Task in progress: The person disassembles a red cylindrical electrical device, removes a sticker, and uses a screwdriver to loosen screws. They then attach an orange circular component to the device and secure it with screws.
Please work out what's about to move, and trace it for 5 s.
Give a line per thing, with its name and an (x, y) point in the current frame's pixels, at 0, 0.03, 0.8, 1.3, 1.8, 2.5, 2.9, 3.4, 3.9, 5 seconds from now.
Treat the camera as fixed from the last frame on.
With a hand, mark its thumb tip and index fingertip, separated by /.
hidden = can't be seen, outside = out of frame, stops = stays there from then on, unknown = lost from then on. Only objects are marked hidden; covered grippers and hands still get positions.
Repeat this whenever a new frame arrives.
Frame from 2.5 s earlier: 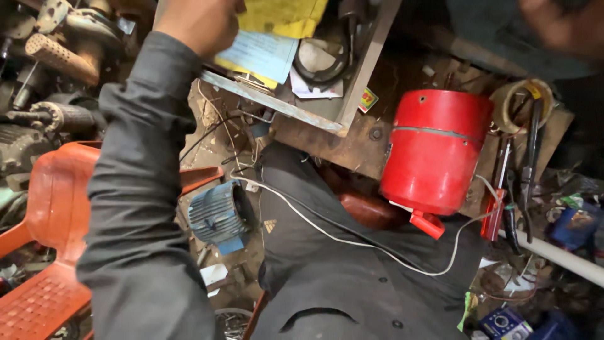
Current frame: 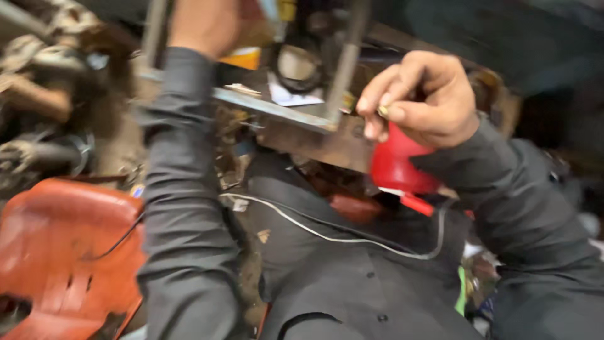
red cylindrical electrical device: (404, 161) (404, 161) (404, 161) (440, 110) (443, 100) (446, 105) (438, 104) (425, 101) (426, 104) (444, 118)
stack of yellow and blue papers: (260, 14) (260, 13) (242, 33) stops
small brass screw: (383, 111) (404, 119) (499, 163) hidden hidden hidden (430, 106) (432, 99) (427, 101) hidden
right hand: (388, 113)/(388, 105) (411, 122)/(412, 112) (510, 166)/(510, 160) (449, 87)/(455, 81) (448, 86)/(453, 81) (453, 94)/(454, 86) (437, 113)/(439, 100) (438, 108)/(439, 92) (433, 103)/(443, 101) (488, 174)/(492, 182)

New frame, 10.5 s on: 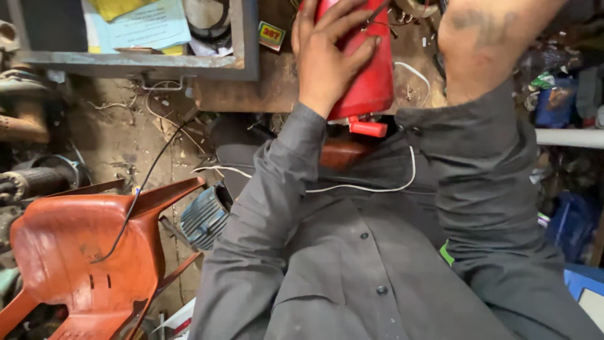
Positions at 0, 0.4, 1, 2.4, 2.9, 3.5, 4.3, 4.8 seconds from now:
red cylindrical electrical device: (362, 59) (351, 54) (350, 72) (332, 80) (346, 124) (349, 119) (359, 132) (366, 131)
red-handled screwdriver: hidden hidden (441, 118) hidden (442, 101) stops
small brass screw: hidden (359, 41) (359, 41) (342, 68) (364, 165) hidden hidden hidden
left hand: (372, 43)/(365, 15) (354, 72)/(342, 48) (372, 162)/(356, 148) (296, 142)/(296, 155) (286, 148)/(274, 159) (305, 159)/(283, 160) (326, 138)/(345, 108) (333, 137)/(348, 120)

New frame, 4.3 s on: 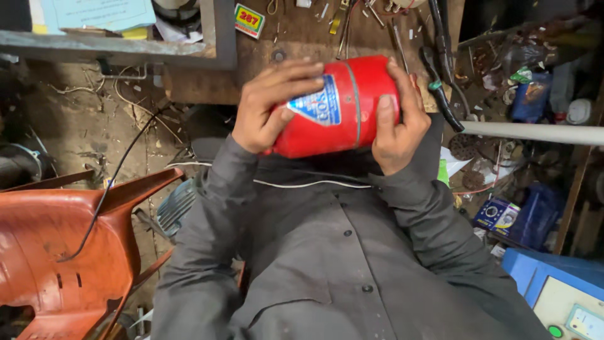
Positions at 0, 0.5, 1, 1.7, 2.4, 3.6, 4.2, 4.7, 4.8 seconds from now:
red cylindrical electrical device: (332, 107) (341, 107) (340, 106) (345, 108) (343, 83) (350, 94) (351, 93) (323, 78) (324, 74)
small brass screw: hidden hidden hidden hidden hidden hidden (360, 137) (348, 86) (349, 82)
left hand: (296, 111)/(318, 82) (305, 112)/(322, 94) (306, 111)/(325, 93) (308, 110)/(327, 93) (332, 126)/(312, 62) (323, 147)/(348, 74) (326, 136)/(347, 64) (318, 72)/(304, 54) (315, 72)/(299, 54)
right hand: (385, 96)/(394, 66) (381, 105)/(398, 73) (381, 107)/(399, 75) (383, 106)/(400, 75) (409, 80)/(407, 71) (372, 100)/(402, 57) (389, 91)/(399, 49) unknown

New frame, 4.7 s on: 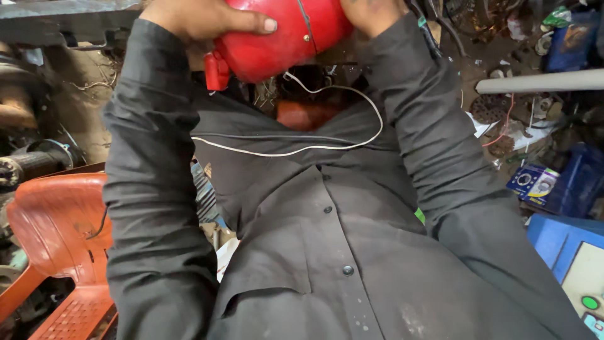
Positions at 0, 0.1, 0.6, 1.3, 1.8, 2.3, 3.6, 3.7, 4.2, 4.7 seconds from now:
red cylindrical electrical device: (281, 33) (282, 29) (318, 18) (325, 46) (349, 41) (352, 36) (349, 39) (347, 39) (345, 47) (340, 45)
small brass screw: (307, 38) (308, 34) (341, 68) hidden hidden hidden hidden hidden hidden hidden
left hand: (271, 26)/(262, 11) (268, 26)/(258, 12) (317, 82)/outside (345, 79)/outside (339, 11)/outside outside (340, 4)/outside (339, 0)/outside (276, 36)/(281, 14) (318, 80)/(290, 19)

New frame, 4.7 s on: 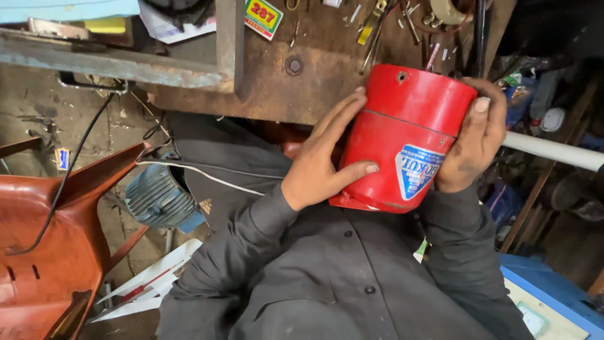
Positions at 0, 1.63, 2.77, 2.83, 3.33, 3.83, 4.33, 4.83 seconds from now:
red cylindrical electrical device: (403, 139) (408, 127) (404, 120) stops
stack of yellow and blue papers: (71, 11) outside outside outside outside outside outside outside
left hand: (374, 170)/(361, 99) outside outside outside (131, 7)/outside outside outside outside
right hand: (487, 102)/(464, 92) (487, 91)/(466, 83) (481, 87)/(462, 81) (482, 86)/(463, 81) (482, 84)/(461, 78) (477, 88)/(457, 80) (480, 88)/(460, 80) (474, 91)/(456, 83)

